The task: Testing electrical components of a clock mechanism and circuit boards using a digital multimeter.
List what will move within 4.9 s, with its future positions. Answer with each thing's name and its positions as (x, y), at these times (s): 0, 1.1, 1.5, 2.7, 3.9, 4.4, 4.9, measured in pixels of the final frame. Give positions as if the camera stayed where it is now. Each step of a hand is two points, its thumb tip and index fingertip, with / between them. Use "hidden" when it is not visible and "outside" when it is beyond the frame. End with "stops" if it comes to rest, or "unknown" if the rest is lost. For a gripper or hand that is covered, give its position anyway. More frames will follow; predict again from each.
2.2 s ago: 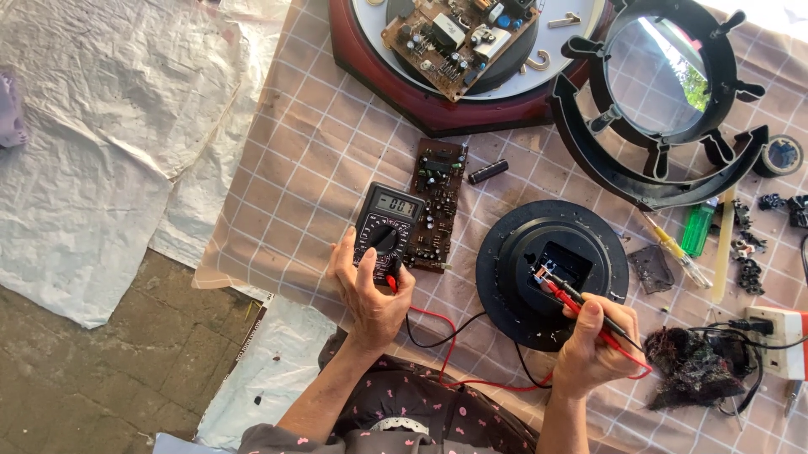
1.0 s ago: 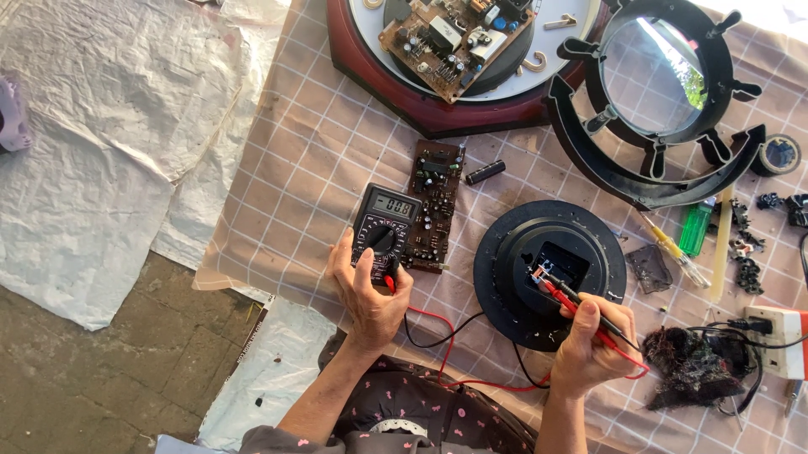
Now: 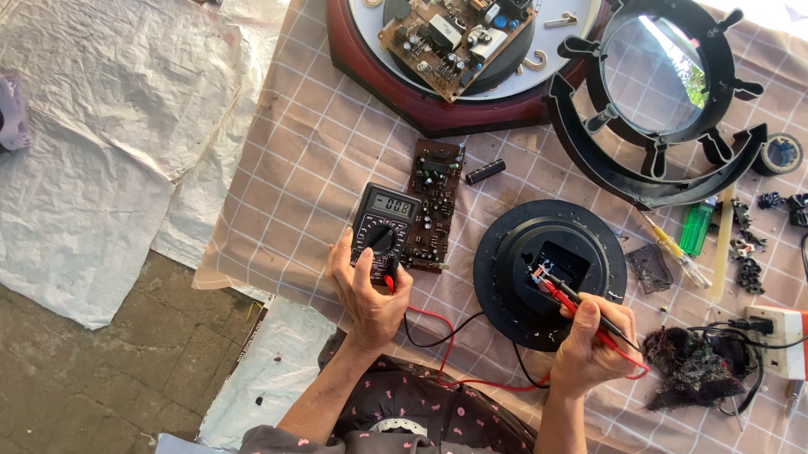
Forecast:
left hand: (390, 261)/(367, 253) (392, 262)/(368, 253) (391, 262)/(369, 253) (392, 262)/(369, 248) (391, 260)/(367, 245) (391, 261)/(355, 234) (384, 242)/(356, 216)

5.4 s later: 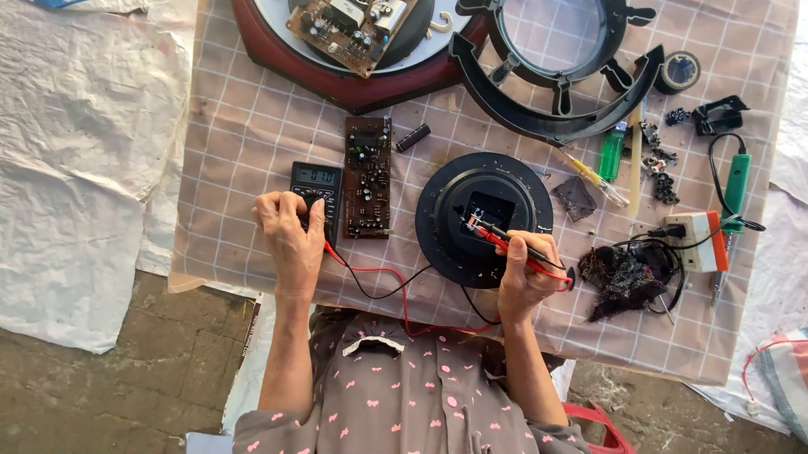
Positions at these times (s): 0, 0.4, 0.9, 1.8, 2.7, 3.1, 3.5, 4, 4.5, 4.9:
black digital multimeter: (314, 204) (314, 202) (315, 204) (283, 178) stops
red and black test probes: (515, 246) (537, 247) (557, 249) (610, 293) (342, 352) (284, 304) (271, 162) (303, 162) (308, 166) (308, 166)
left hand: (320, 201)/(304, 216) (319, 200)/(307, 216) (316, 198)/(306, 218) (279, 174)/(271, 186) (343, 315)/(354, 302) (229, 281)/(241, 275) (218, 155)/(232, 157) (258, 168)/(243, 157) (483, 216)/(493, 203) (474, 214)/(485, 204)
right hand: (519, 235)/(512, 235) (557, 242)/(546, 244) (587, 243)/(573, 244) (668, 314)/(640, 295) (344, 316)/(332, 345) (340, 324)/(315, 349) (461, 302)/(445, 303) (574, 295)/(563, 287) (565, 290)/(555, 282) (558, 289)/(548, 281)

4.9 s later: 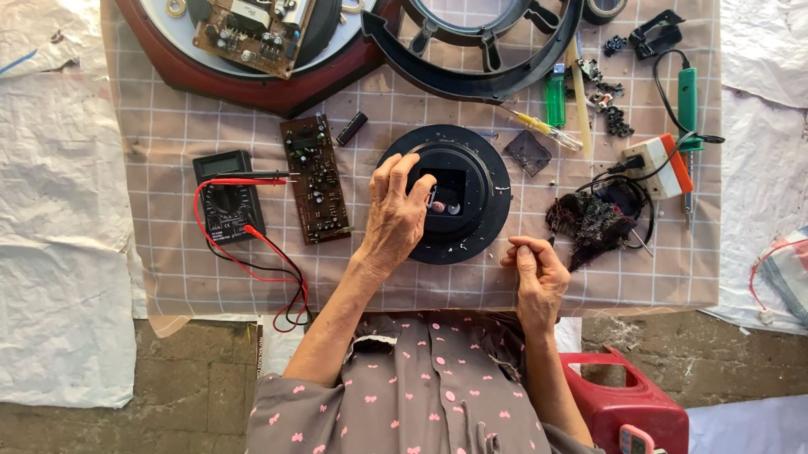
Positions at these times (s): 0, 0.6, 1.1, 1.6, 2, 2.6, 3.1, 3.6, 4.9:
left hand: (423, 189)/(431, 177) (432, 193)/(428, 180) (432, 191)/(431, 182) (433, 190)/(430, 181) (431, 191)/(428, 184) (430, 192)/(430, 186) (430, 193)/(429, 189) (429, 191)/(428, 187) (391, 174)/(398, 169)
right hand: (522, 245)/(512, 240) (511, 215)/(505, 206) (476, 220)/(469, 199) (480, 218)/(458, 206) (479, 219)/(458, 209) (480, 224)/(457, 212) (474, 217)/(456, 215) (477, 217)/(455, 211) (493, 225)/(487, 208)

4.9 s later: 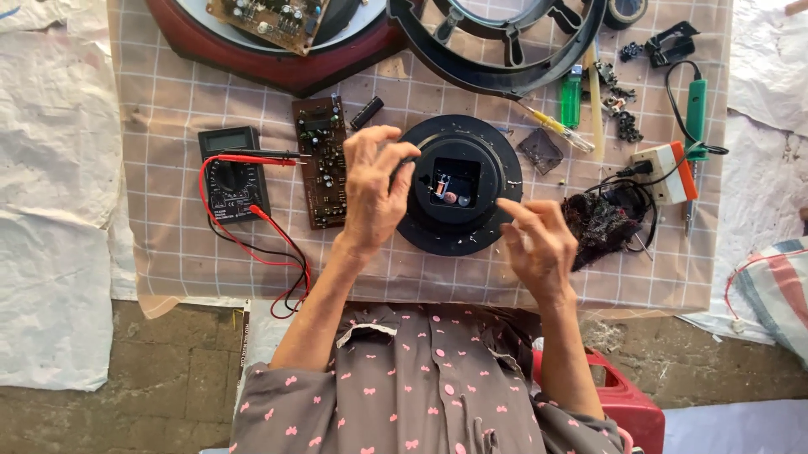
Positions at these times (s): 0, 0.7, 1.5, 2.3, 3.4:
small black cylindrical capacitor: (366, 112) (366, 112) (400, 146) (473, 250) (518, 222)
left hand: (410, 161)/(419, 156) (323, 138)/(334, 135) (399, 166)/(396, 155) (457, 238)/(457, 234) (445, 183)/(448, 174)
right hand: (506, 220)/(502, 202) (461, 216)/(458, 199) (549, 232)/(549, 216) (481, 259)/(483, 247) (522, 226)/(525, 216)

